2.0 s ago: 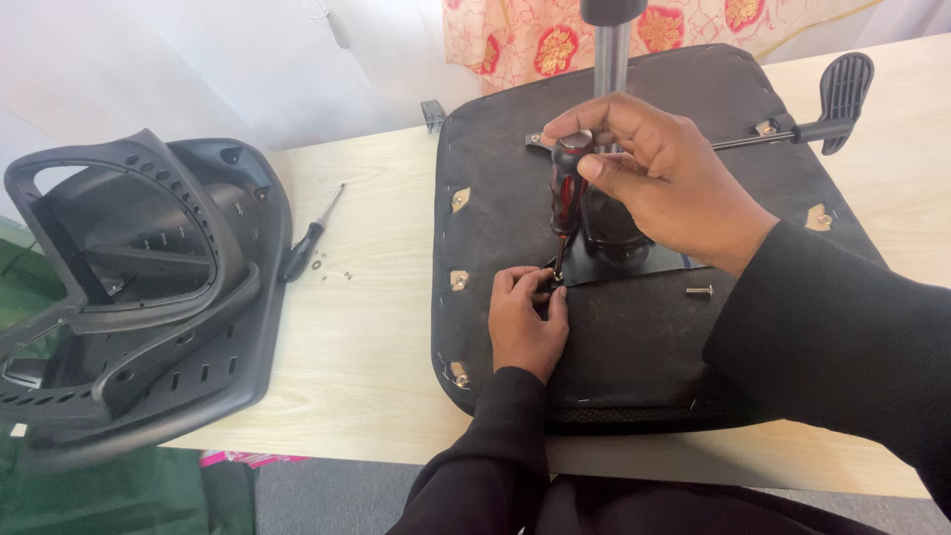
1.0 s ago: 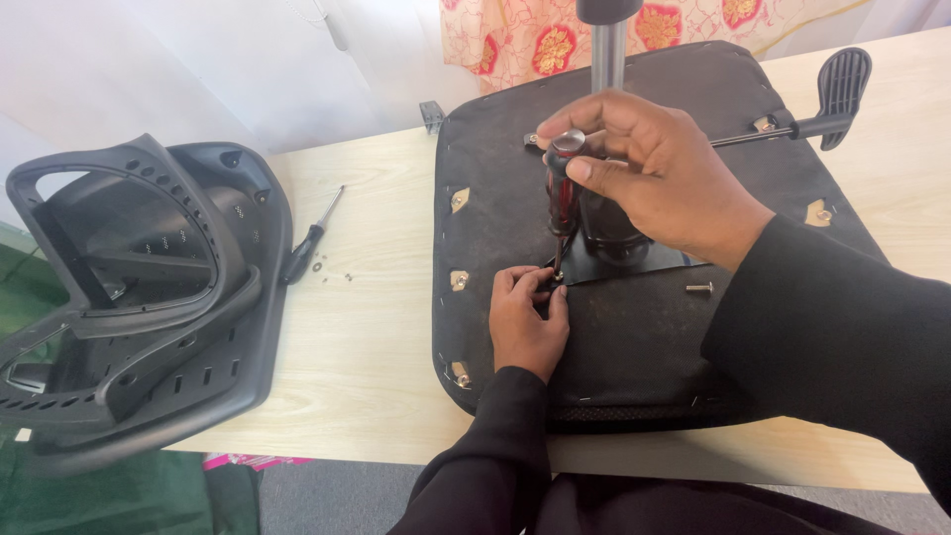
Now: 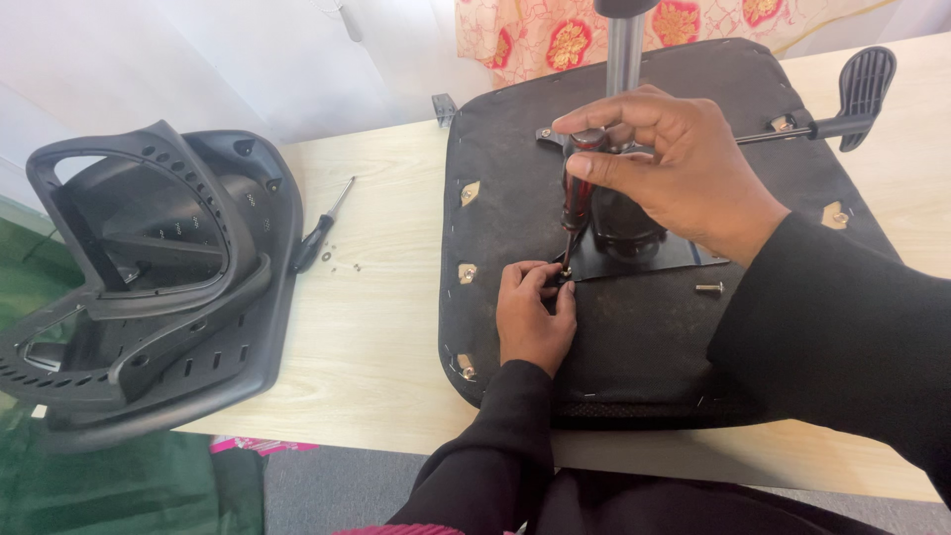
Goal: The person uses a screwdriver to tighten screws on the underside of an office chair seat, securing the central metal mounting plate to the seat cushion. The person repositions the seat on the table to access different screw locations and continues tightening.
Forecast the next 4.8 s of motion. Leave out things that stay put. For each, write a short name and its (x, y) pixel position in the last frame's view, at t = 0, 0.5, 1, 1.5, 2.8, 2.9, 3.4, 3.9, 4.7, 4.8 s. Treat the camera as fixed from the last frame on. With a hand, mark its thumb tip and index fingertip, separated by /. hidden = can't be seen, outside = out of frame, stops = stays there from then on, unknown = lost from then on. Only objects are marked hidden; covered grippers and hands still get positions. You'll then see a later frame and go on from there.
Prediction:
red and black screwdriver: (576, 198) (573, 202) (577, 205) (593, 190) (603, 187) (602, 187) (596, 193) (600, 191) (572, 197) (569, 197)
right hand: (576, 167)/(561, 133) (587, 161)/(553, 140) (573, 173)/(554, 140) (610, 150)/(590, 112) (632, 145)/(612, 117) (631, 143)/(624, 109) (603, 164)/(610, 124) (620, 150)/(605, 127) (568, 168)/(565, 133) (573, 175)/(549, 143)

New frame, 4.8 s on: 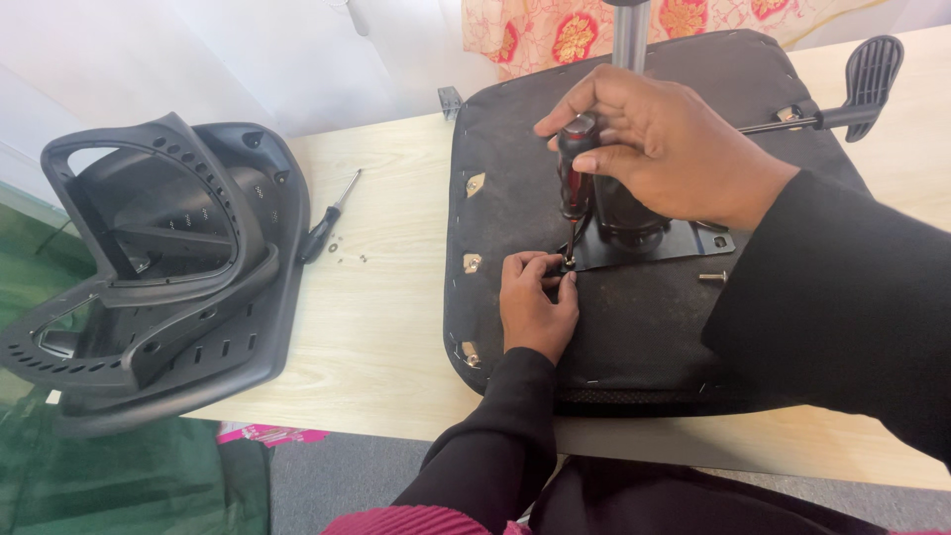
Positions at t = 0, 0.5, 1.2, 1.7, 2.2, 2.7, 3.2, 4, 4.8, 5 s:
red and black screwdriver: (574, 184) (588, 178) (593, 178) (582, 185) (585, 178) (592, 174) (591, 179) stops
right hand: (578, 163)/(555, 130) (594, 140)/(585, 103) (610, 132)/(591, 97) (579, 155)/(566, 112) (591, 155)/(599, 114) (610, 139)/(592, 100) (608, 136)/(593, 105) (610, 134)/(592, 103) (604, 135)/(583, 105) (590, 150)/(586, 113)

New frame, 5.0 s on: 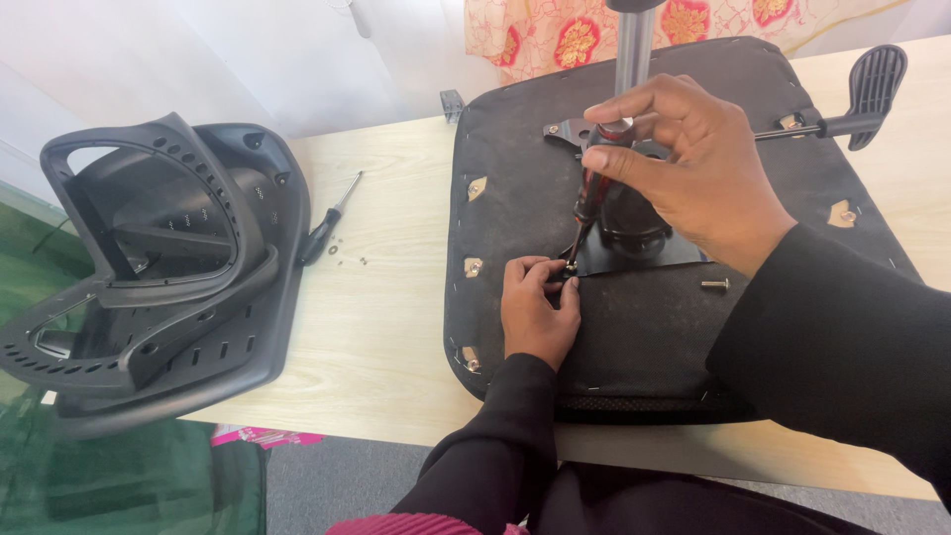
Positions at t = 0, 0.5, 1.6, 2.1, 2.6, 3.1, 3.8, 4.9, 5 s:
red and black screwdriver: (593, 190) (598, 187) (597, 184) (597, 187) (597, 188) (603, 185) (617, 181) (613, 189) (613, 188)
right hand: (593, 158)/(590, 121) (596, 153)/(605, 117) (614, 150)/(603, 101) (604, 148)/(591, 111) (605, 155)/(601, 112) (616, 131)/(609, 103) (635, 129)/(627, 89) (626, 149)/(624, 108) (633, 147)/(629, 110)

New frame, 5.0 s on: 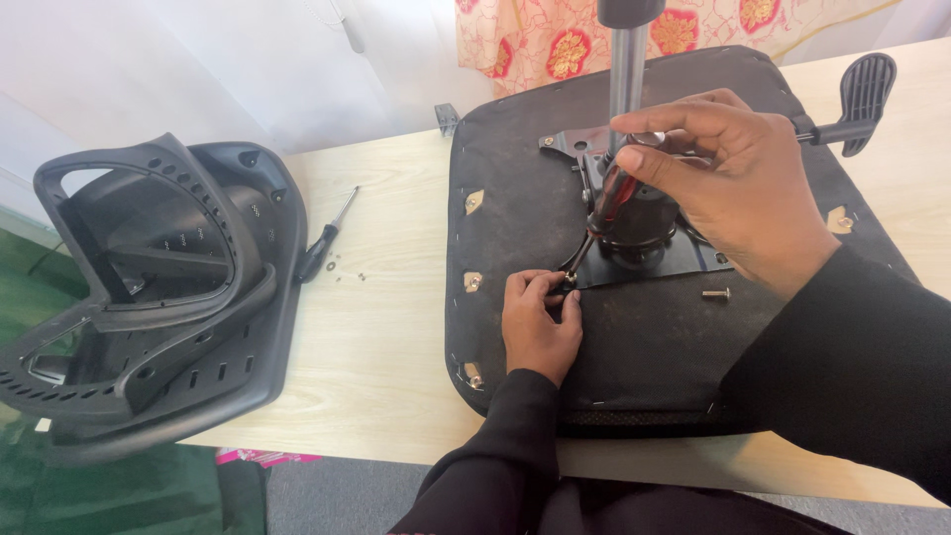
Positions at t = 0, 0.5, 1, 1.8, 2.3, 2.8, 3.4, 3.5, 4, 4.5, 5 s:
red and black screwdriver: (608, 201) (604, 199) (608, 194) (603, 199) (589, 200) (583, 203) (588, 197) (586, 197) (590, 191) (590, 194) (598, 190)
right hand: (626, 160)/(620, 123) (628, 168)/(616, 138) (636, 162)/(626, 131) (632, 165)/(615, 134) (616, 163)/(590, 137) (598, 167)/(574, 141) (607, 157)/(578, 127) (598, 161)/(578, 128) (618, 149)/(592, 122) (611, 151)/(582, 120) (615, 150)/(592, 102)

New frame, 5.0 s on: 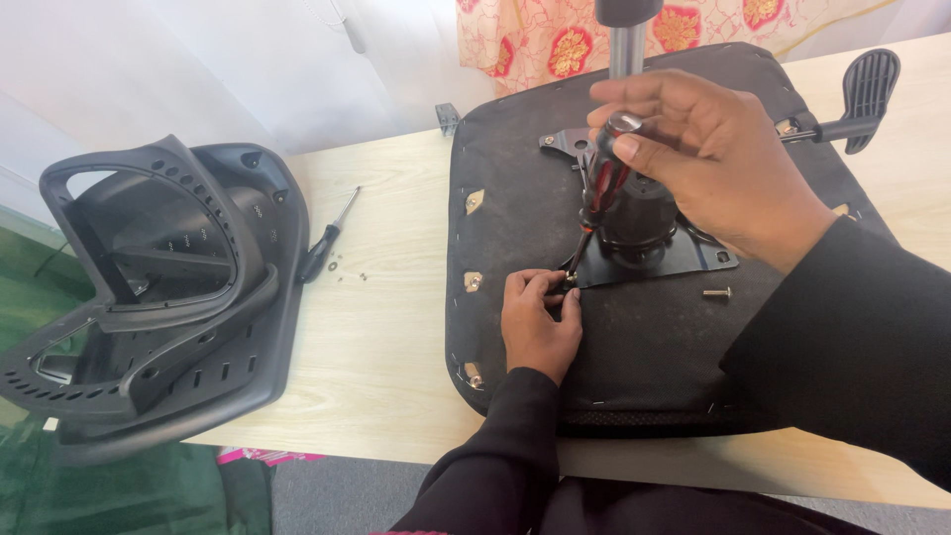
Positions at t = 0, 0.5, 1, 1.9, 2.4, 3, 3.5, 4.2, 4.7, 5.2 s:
red and black screwdriver: (600, 187) (595, 198) (600, 187) (615, 303) (672, 241) (613, 190) (604, 192) (594, 195) (570, 202) (549, 194)
left hand: (573, 292)/(564, 276) (572, 292)/(563, 277) (574, 292)/(563, 277) (570, 296)/(570, 281) (613, 293)/(608, 287) (582, 291)/(557, 271) stops
right hand: (617, 147)/(595, 100) (604, 154)/(584, 126) (619, 145)/(600, 114) (617, 329)/(623, 298) (692, 245)/(700, 198) (615, 190)/(627, 121) (603, 193)/(611, 125) (589, 195)/(593, 129) (558, 199)/(542, 122) (535, 190)/(518, 113)

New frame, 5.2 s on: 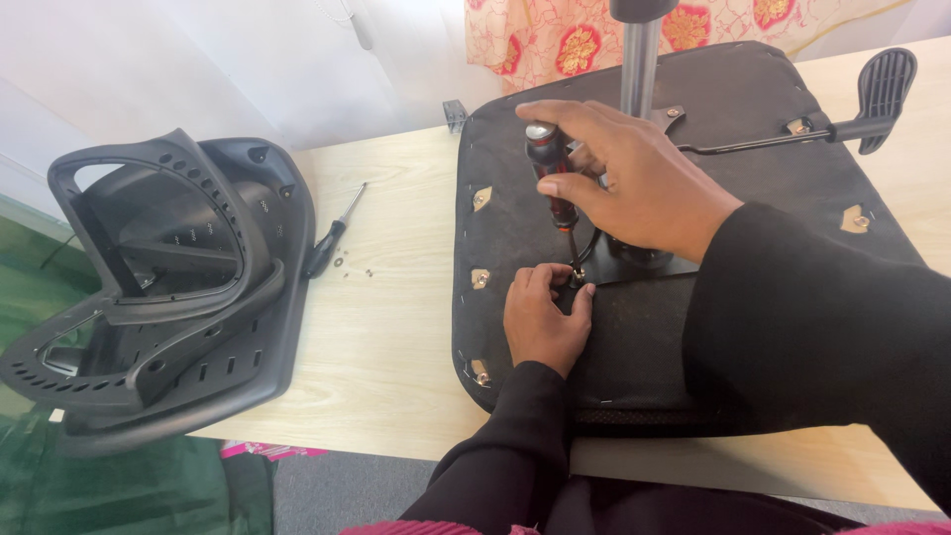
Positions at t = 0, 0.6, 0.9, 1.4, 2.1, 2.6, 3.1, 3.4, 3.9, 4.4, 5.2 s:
red and black screwdriver: (557, 192) (579, 188) (585, 183) (586, 178) (592, 176) (584, 180) (592, 178) (594, 179) (577, 188) (585, 179) (590, 191)
right hand: (543, 188)/(528, 111) (564, 166)/(552, 122) (588, 141)/(557, 117) (591, 131)/(567, 102) (604, 124)/(587, 96) (586, 138)/(569, 115) (593, 131)/(577, 107) (600, 132)/(581, 103) (584, 141)/(549, 132) (592, 136)/(566, 106) (582, 148)/(578, 121)

